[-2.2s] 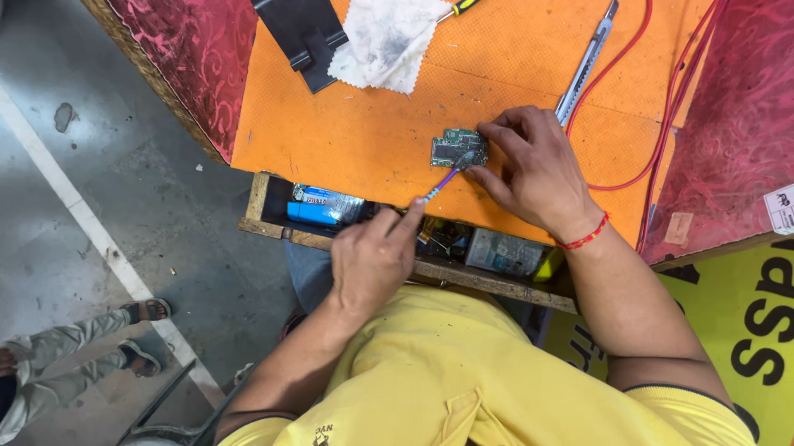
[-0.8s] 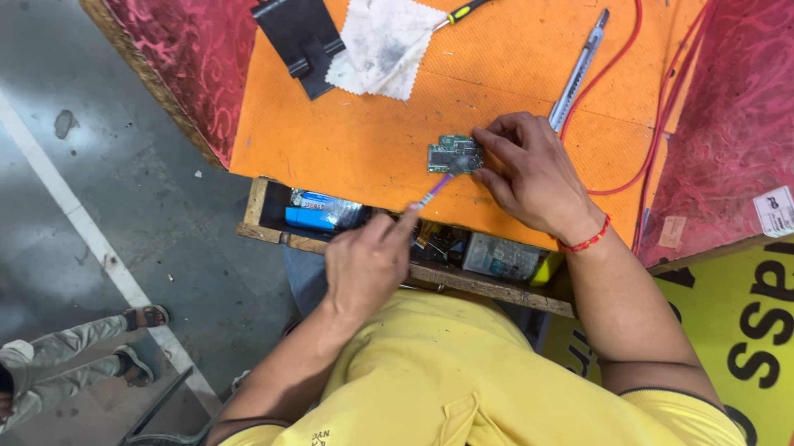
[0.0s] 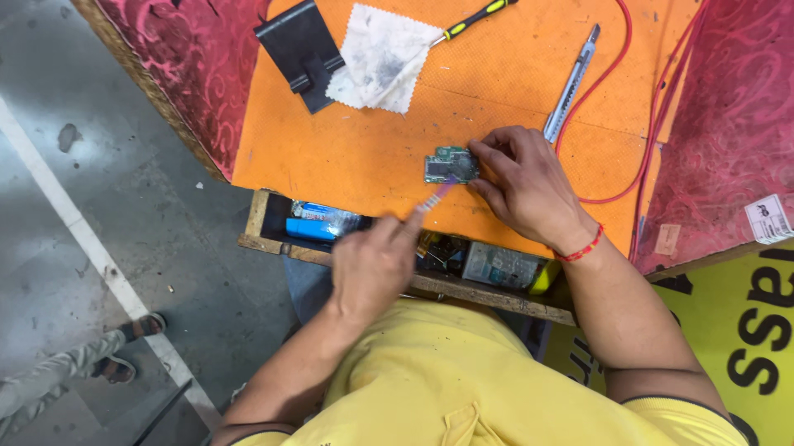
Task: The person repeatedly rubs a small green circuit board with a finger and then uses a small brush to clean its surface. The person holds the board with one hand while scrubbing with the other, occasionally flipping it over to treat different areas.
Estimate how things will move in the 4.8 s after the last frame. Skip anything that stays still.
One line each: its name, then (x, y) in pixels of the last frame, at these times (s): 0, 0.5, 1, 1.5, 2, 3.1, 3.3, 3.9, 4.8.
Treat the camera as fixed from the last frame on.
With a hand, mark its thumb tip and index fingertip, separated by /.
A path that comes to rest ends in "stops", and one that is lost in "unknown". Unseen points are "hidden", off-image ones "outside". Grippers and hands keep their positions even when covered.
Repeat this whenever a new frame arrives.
purple toothbrush: (432, 201) (442, 200) (440, 204) (433, 206) (408, 195) (442, 193) (479, 163) (459, 175) (451, 179)
left hand: (406, 224)/(418, 208) (417, 230)/(426, 210) (410, 235)/(426, 210) (397, 232)/(416, 212) (386, 229)/(397, 203) (431, 222)/(442, 226) (442, 232)/(440, 226) (440, 181)/(426, 156) (435, 184)/(422, 170)
right hand: (475, 188)/(473, 145) (473, 188)/(472, 144) (471, 188)/(471, 144) (473, 186)/(471, 142) (475, 188)/(472, 144) (444, 217)/(432, 198) (477, 184)/(463, 174) (495, 214)/(470, 164) (487, 228)/(463, 174)

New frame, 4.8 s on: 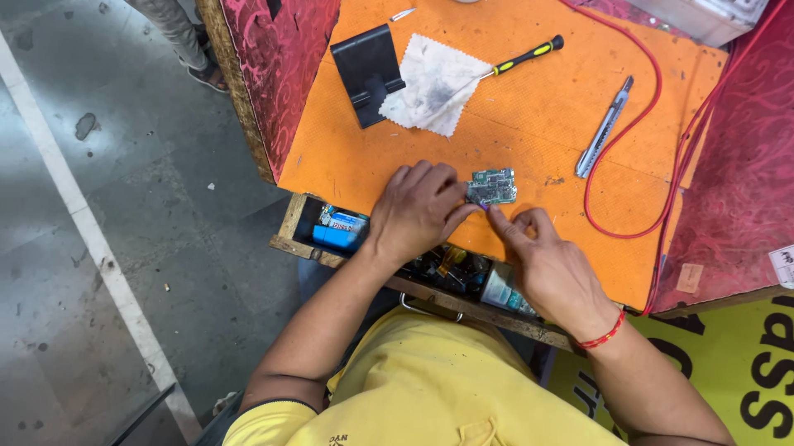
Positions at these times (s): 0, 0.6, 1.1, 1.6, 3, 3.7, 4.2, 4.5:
purple toothbrush: (485, 207) (515, 184) (506, 187) (503, 194) (502, 194) (483, 217) (475, 208) (510, 190)
left hand: (471, 210)/(460, 196) (469, 226)/(472, 206) (467, 223)/(470, 206) (468, 224)/(468, 209) (465, 221)/(465, 207) (466, 222)/(466, 207) (464, 222)/(465, 209) (464, 224)/(462, 214)
right hand: (517, 257)/(498, 203) (527, 239)/(513, 192) (525, 236)/(509, 190) (524, 238)/(508, 195) (525, 235)/(508, 193) (511, 259)/(488, 210) (512, 245)/(492, 202) (523, 251)/(505, 205)

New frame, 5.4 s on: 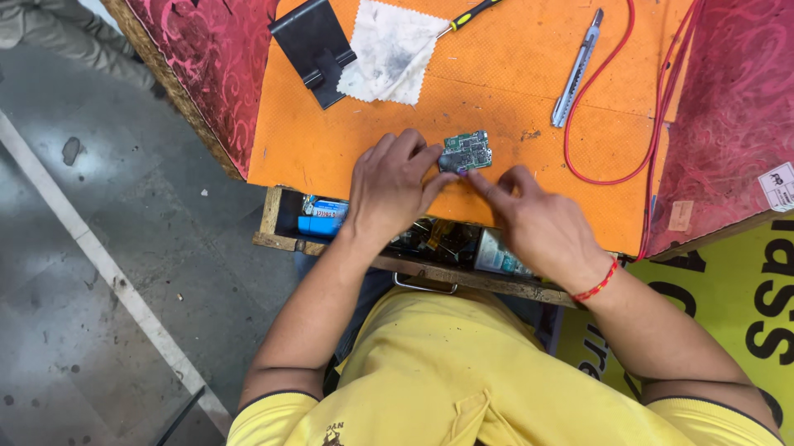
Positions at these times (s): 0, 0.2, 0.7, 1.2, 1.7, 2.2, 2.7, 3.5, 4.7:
purple toothbrush: (464, 171) (466, 170) (476, 173) (490, 149) (490, 152) (482, 150) (475, 171) (467, 161) (485, 155)
left hand: (451, 181)/(437, 153) (447, 176)/(430, 153) (445, 173)/(428, 149) (444, 175)/(430, 151) (449, 187)/(434, 159) (446, 194)/(443, 175) (448, 199)/(449, 184) stops
right hand: (500, 210)/(475, 163) (510, 199)/(484, 161) (510, 201)/(480, 167) (521, 201)/(491, 163) (514, 199)/(490, 160) (508, 202)/(483, 158) (512, 202)/(485, 160) (500, 196)/(470, 162) (515, 205)/(489, 161)

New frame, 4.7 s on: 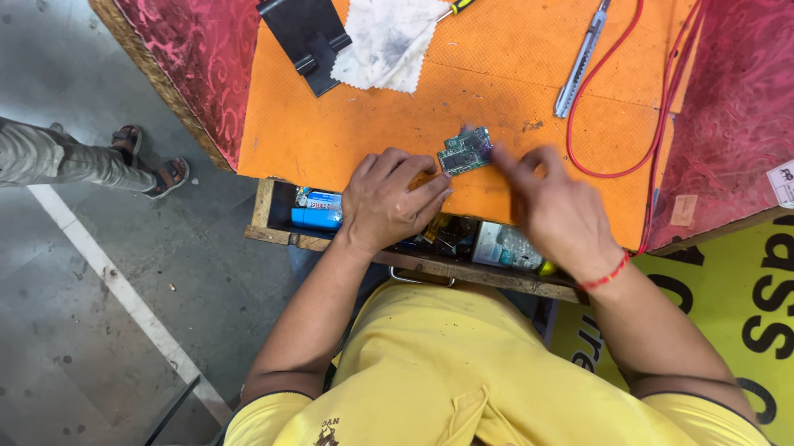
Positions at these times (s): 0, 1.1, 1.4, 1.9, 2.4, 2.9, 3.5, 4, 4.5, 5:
purple toothbrush: (486, 146) (465, 172) (489, 150) (490, 142) (488, 139) (480, 146) (464, 183) (467, 172) (476, 166) (484, 147)
left hand: (446, 190)/(446, 180) (445, 190)/(442, 183) (446, 190)/(442, 184) (446, 190)/(443, 183) (445, 188)/(443, 181) (448, 187)/(446, 179) (451, 186)/(434, 157) (460, 181)/(443, 139) (450, 174)/(437, 142) (449, 186)/(443, 174)
right hand: (516, 199)/(491, 153) (506, 206)/(478, 164) (516, 208)/(489, 165) (515, 200)/(489, 159) (513, 194)/(487, 153) (511, 191)/(484, 148) (492, 217)/(467, 172) (504, 205)/(478, 163) (509, 194)/(483, 158) (508, 194)/(484, 156)

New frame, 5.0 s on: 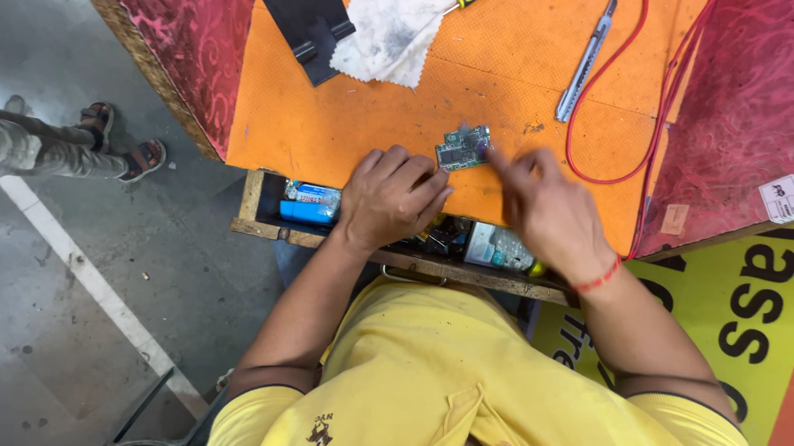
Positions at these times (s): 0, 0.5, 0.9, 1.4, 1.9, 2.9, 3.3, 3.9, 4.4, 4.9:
purple toothbrush: (485, 149) (494, 139) (484, 158) (498, 145) (493, 149) (464, 171) (491, 140) (491, 157) (496, 150) (489, 149)
left hand: (448, 186)/(443, 174) (451, 189)/(442, 181) (449, 184)/(439, 147) (446, 181)/(437, 150) (445, 181)/(435, 151) (453, 184)/(434, 155) (455, 186)/(438, 154) (451, 185)/(446, 169) (451, 199)/(447, 185) (450, 200)/(447, 182)
right hand: (506, 197)/(485, 158) (515, 190)/(492, 154) (513, 203)/(487, 162) (526, 203)/(499, 169) (522, 193)/(493, 160) (503, 206)/(479, 162) (511, 189)/(494, 148) (514, 200)/(496, 161) (516, 208)/(495, 162) (510, 198)/(494, 153)

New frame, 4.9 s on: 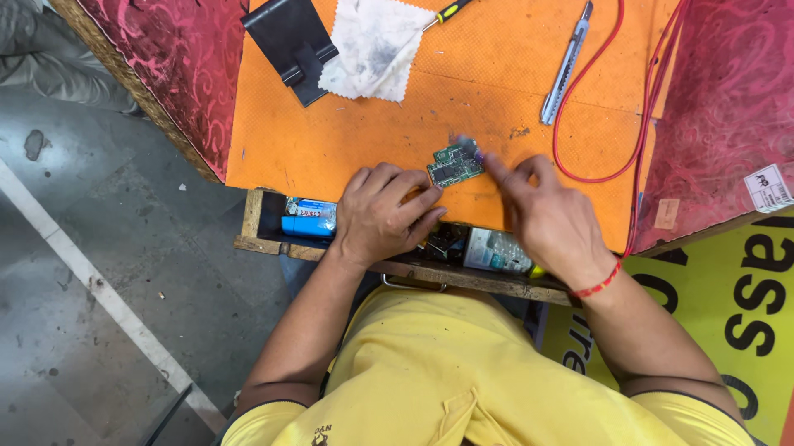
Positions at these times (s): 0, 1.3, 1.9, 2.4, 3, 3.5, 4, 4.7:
purple toothbrush: (479, 156) (455, 181) (464, 152) (472, 165) (473, 182) (456, 190) stops
left hand: (442, 210)/(438, 192) (442, 206)/(436, 195) (441, 208)/(438, 197) (440, 207)/(437, 198) (440, 207)/(438, 197) (441, 204)/(436, 194) (441, 205)/(434, 193) (431, 181)/(426, 165)
right hand: (503, 203)/(484, 160) (496, 211)/(466, 172) (492, 204)/(469, 163) (502, 201)/(479, 161) (498, 224)/(475, 173) (485, 225)/(464, 177) (498, 223)/(468, 182) (500, 218)/(471, 177)

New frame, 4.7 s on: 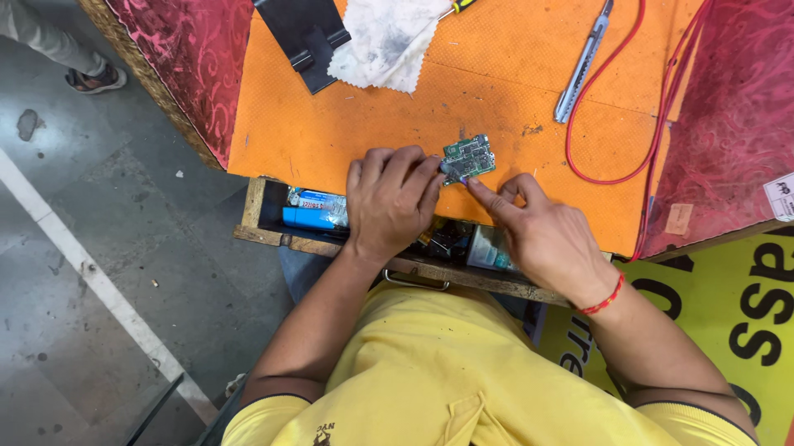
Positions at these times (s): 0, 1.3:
purple toothbrush: (464, 180) (495, 152)
left hand: (441, 175)/(436, 159) (452, 201)/(449, 195)

